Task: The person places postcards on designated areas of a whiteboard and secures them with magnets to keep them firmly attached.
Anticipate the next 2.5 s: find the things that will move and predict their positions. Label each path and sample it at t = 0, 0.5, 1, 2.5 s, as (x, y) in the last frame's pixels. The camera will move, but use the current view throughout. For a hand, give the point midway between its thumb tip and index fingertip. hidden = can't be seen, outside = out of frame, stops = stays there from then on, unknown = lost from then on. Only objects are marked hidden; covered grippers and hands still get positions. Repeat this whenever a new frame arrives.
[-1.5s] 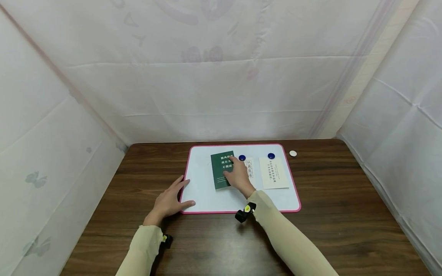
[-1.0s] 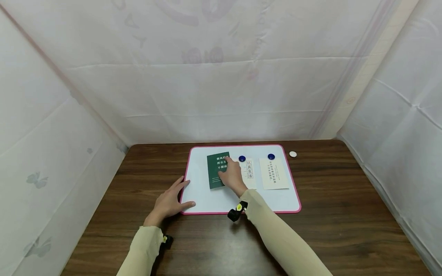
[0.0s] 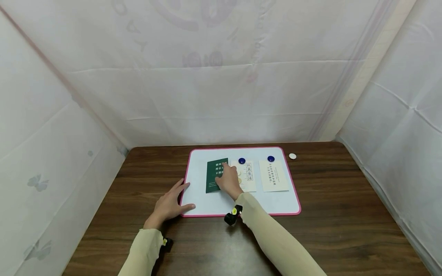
right hand: (213, 171) (212, 171) (211, 172) (224, 169)

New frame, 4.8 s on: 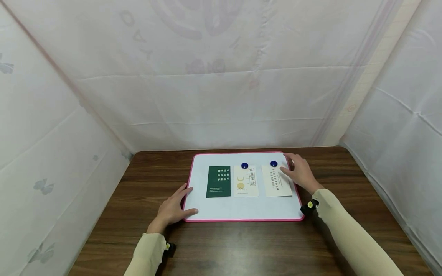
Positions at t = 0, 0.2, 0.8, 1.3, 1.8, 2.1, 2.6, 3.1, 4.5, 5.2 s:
white round magnet: hidden (295, 161) (295, 161) (295, 161) (295, 161) (295, 162) (295, 162) (294, 161) (292, 159) (286, 156)
right hand: (278, 162) (280, 162) (285, 161) (288, 160) (290, 162) (290, 162) (290, 162) (290, 162) (288, 160) (281, 157)

